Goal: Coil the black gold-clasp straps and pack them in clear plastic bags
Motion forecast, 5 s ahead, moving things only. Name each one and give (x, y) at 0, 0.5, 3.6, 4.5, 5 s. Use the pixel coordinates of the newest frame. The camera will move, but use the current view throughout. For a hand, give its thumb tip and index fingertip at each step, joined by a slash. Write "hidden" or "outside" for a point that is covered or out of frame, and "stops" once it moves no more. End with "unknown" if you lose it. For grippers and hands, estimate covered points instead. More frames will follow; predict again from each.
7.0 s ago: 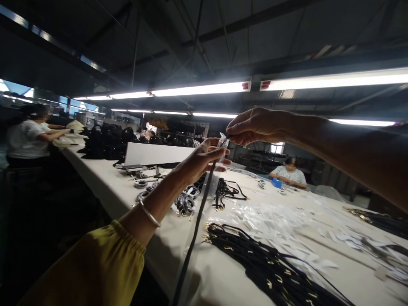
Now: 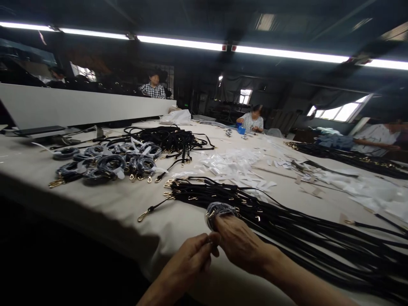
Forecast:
black gold-clasp strap in clear plastic sleeve: (220, 213) (218, 229) (194, 205) (198, 228) (220, 232)
white plastic tie strip: hidden hidden (245, 199) (223, 227) (208, 232)
left hand: (218, 241)/(217, 257) (205, 249)/(208, 252) (188, 215)/(189, 212) (192, 238)/(195, 240) (214, 251)/(218, 238)
right hand: (213, 234)/(213, 237) (211, 255)/(215, 252) (262, 204)/(265, 214) (230, 233)/(230, 246) (218, 249)/(210, 243)

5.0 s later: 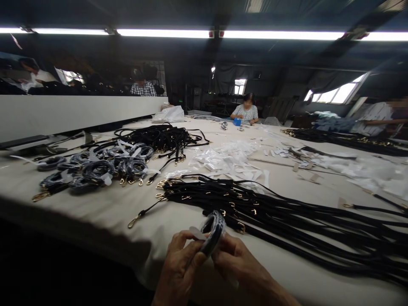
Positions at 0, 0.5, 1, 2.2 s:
black gold-clasp strap in clear plastic sleeve: (212, 233) (214, 230) (223, 229) (218, 229)
white plastic tie strip: (199, 235) (207, 232) hidden hidden
left hand: (206, 254)/(211, 239) (211, 247)/(208, 230) (216, 248)/(222, 246) (211, 232)/(215, 233)
right hand: (208, 253)/(202, 246) (215, 240)/(211, 242) (222, 258)/(236, 273) (217, 231)/(222, 236)

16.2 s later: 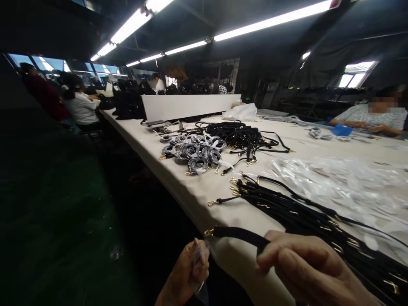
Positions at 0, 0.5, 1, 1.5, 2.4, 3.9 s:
black gold-clasp strap: (247, 236) (240, 247) (236, 254) (249, 278) outside (257, 271)
clear plastic sleeve bag: (200, 259) (202, 281) (204, 274) (232, 279) (268, 279) (240, 254)
left hand: (197, 239)/(199, 263) (197, 243)/(200, 276) (202, 242)/(215, 262) (234, 266)/(238, 281) (265, 272)/(257, 276) (253, 283)/(260, 290)

